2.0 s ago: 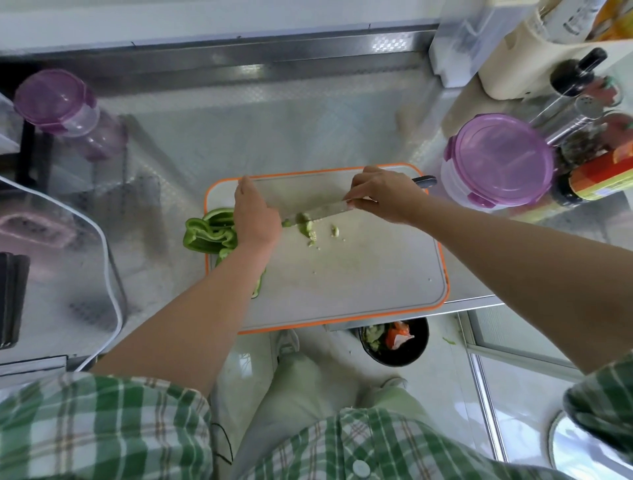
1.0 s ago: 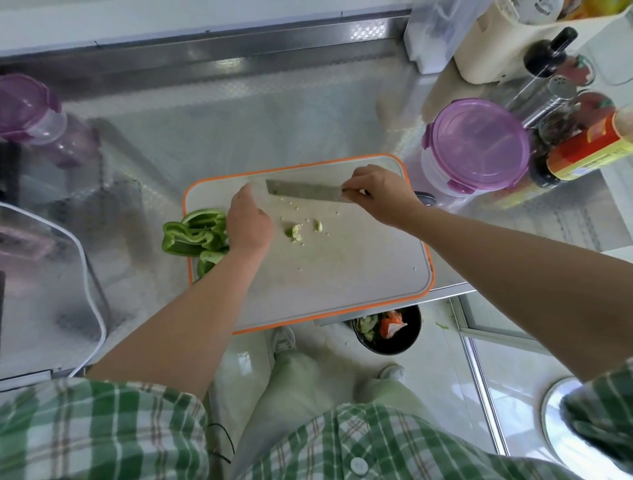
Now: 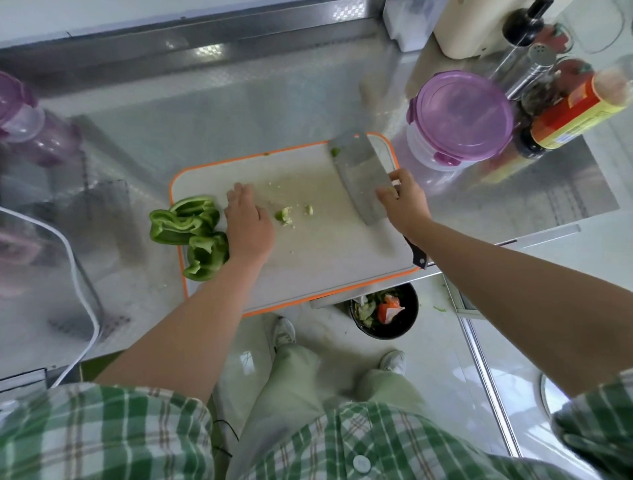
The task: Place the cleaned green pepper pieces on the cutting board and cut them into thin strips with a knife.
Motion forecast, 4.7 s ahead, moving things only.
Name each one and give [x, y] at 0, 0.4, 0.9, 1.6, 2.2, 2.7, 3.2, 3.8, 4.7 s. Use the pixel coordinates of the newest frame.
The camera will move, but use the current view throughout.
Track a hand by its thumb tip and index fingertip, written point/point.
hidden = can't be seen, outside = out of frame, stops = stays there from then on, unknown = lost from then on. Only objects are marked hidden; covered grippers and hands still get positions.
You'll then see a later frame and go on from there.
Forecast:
cleaver with black handle: [370, 188] [333, 213] [324, 212] [409, 252] [508, 310] [486, 316] [463, 338] [458, 340] [457, 341]
green pepper scraps and seeds: [288, 215] [295, 213] hidden hidden hidden hidden [439, 320] [440, 315] hidden
left hand: [251, 206]/[242, 183] [272, 204]/[254, 189] [305, 196]/[288, 182] [404, 249]/[385, 223] [507, 308]/[483, 278] [489, 317]/[467, 290] [458, 324]/[438, 299] [447, 321]/[425, 301] [440, 318]/[420, 302]
right hand: [378, 190]/[385, 184] [344, 218]/[353, 208] [328, 221]/[336, 213] [413, 269]/[418, 267] [503, 328]/[512, 332] [479, 323]/[482, 327] [468, 341]/[472, 342] [465, 342]/[470, 344] [469, 346]/[470, 346]

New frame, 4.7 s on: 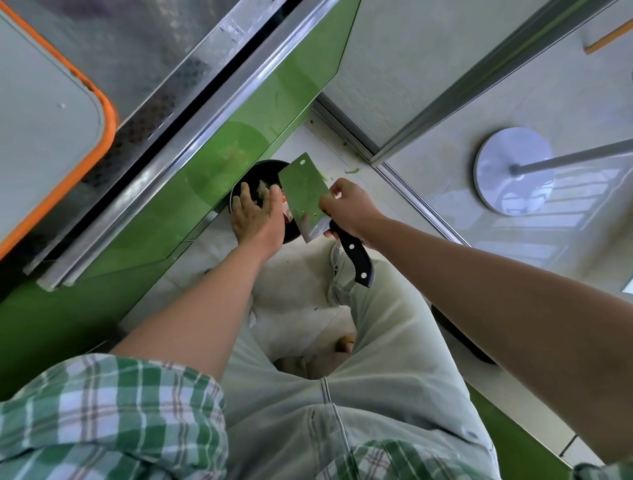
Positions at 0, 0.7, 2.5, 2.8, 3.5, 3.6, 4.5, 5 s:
cleaver with black handle: [311, 204] [302, 201] [303, 203] [298, 207] [272, 177] [253, 189] [262, 224] [266, 225]
left hand: [274, 188]/[254, 183] [280, 205]/[275, 191] unknown
right hand: [326, 201]/[330, 200] [316, 205]/[317, 201] [320, 204]/[321, 204] [314, 207]/[316, 207] [300, 198]/[300, 191] [287, 212]/[284, 200] [336, 148]/[303, 180] [333, 147]/[307, 171]

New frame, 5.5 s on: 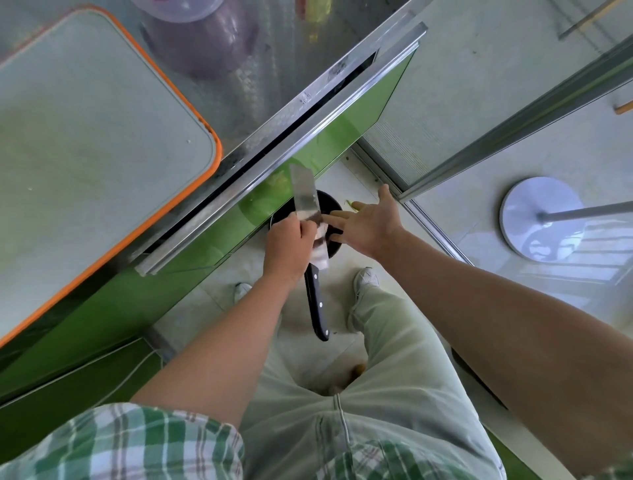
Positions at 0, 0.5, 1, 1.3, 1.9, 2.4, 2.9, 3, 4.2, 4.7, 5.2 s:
cleaver with black handle: [315, 238] [307, 241] [296, 245] [293, 248] [290, 248] [292, 246] [298, 248] [305, 250] [336, 209] [257, 92] [219, 151]
left hand: [303, 221]/[302, 237] [284, 229]/[290, 238] [278, 232]/[286, 238] [275, 233]/[277, 240] [271, 233]/[271, 241] [269, 237]/[278, 239] [277, 234]/[279, 243] [285, 231]/[288, 247] [327, 187]/[324, 201] [194, 102]/[215, 144] [98, 217]/[83, 194]
right hand: [377, 186]/[350, 204] [317, 194]/[306, 200] [300, 223]/[294, 213] [291, 222]/[293, 214] [296, 217]/[288, 212] [311, 223]/[301, 221] [322, 208]/[321, 220] [322, 203]/[307, 229] [335, 243]/[342, 221] [277, 121]/[284, 138] [227, 153]/[242, 181]

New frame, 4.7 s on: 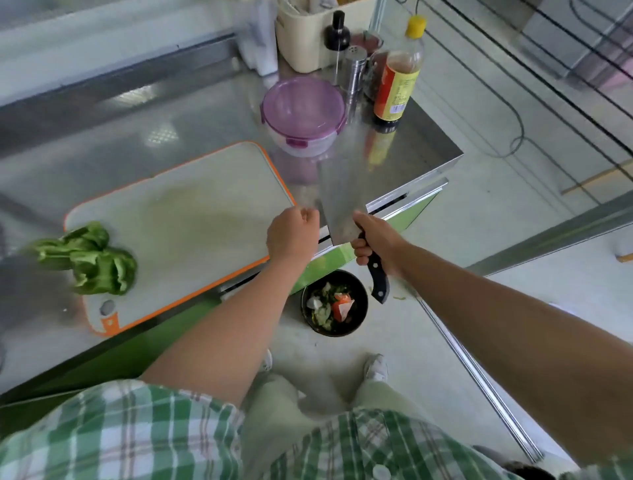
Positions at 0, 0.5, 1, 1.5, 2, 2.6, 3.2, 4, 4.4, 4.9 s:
cleaver with black handle: [345, 206] [305, 231] [313, 223] [276, 223] [307, 220] [277, 218] [225, 223] [168, 163] [176, 167] [180, 169]
left hand: [312, 206]/[311, 228] [220, 256]/[214, 240] [228, 254]/[223, 239] [220, 251]/[217, 236] [223, 253]/[219, 238] [203, 253]/[203, 237] [169, 240]/[157, 227] [114, 204]/[115, 210] [110, 204]/[114, 215] [112, 208]/[115, 217]
right hand: [351, 222]/[355, 233] [311, 233]/[312, 252] [322, 225]/[323, 243] [285, 225]/[292, 243] [315, 220]/[321, 241] [285, 219]/[291, 238] [237, 219]/[259, 235] [182, 154]/[178, 154] [192, 158]/[187, 158] [198, 158]/[194, 162]

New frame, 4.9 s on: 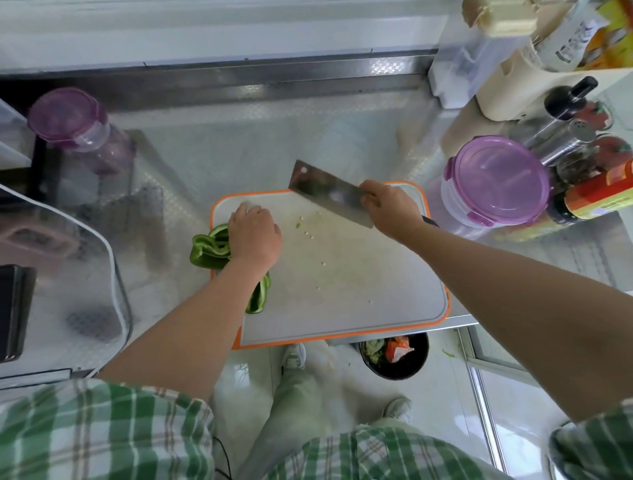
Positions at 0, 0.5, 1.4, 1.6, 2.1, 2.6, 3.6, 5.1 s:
cleaver with black handle: [342, 199] [340, 213] [377, 236] [370, 243] [354, 244] [359, 251] [361, 313] [352, 283]
left hand: [267, 218]/[262, 225] [272, 221]/[269, 217] [294, 256]/[292, 230] [292, 271]/[283, 241] [291, 276]/[281, 243] [292, 283]/[283, 250] [304, 315]/[287, 283] [315, 275]/[287, 253]
right hand: [368, 196]/[358, 196] [364, 211]/[362, 217] [403, 241]/[396, 244] [395, 248]/[388, 250] [378, 240]/[379, 248] [383, 251]/[385, 257] [376, 317]/[376, 333] [363, 283]/[370, 298]

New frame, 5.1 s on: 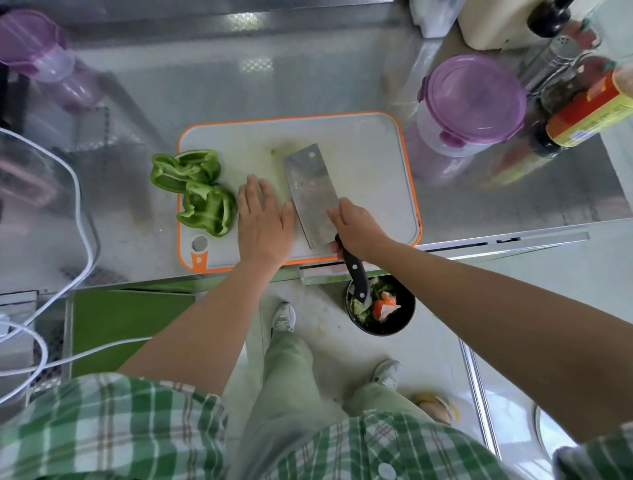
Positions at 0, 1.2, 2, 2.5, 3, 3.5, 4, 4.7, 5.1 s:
cleaver with black handle: [318, 206] [323, 184] [342, 221] [331, 237] [317, 245] [334, 248] [332, 252] [460, 306] [482, 360]
left hand: [282, 200]/[255, 181] [281, 180]/[263, 163] [289, 230]/[269, 211] [284, 233]/[273, 212] [285, 236]/[280, 214] [282, 245]/[275, 224] [299, 239]/[292, 217] [435, 281]/[426, 257] [457, 340]/[464, 319]
right hand: [331, 206]/[337, 220] [338, 186]/[347, 198] [358, 226]/[367, 236] [344, 240]/[355, 251] [330, 248]/[340, 260] [349, 251]/[358, 265] [346, 254]/[356, 267] [479, 309]/[475, 325] [495, 365]/[500, 381]

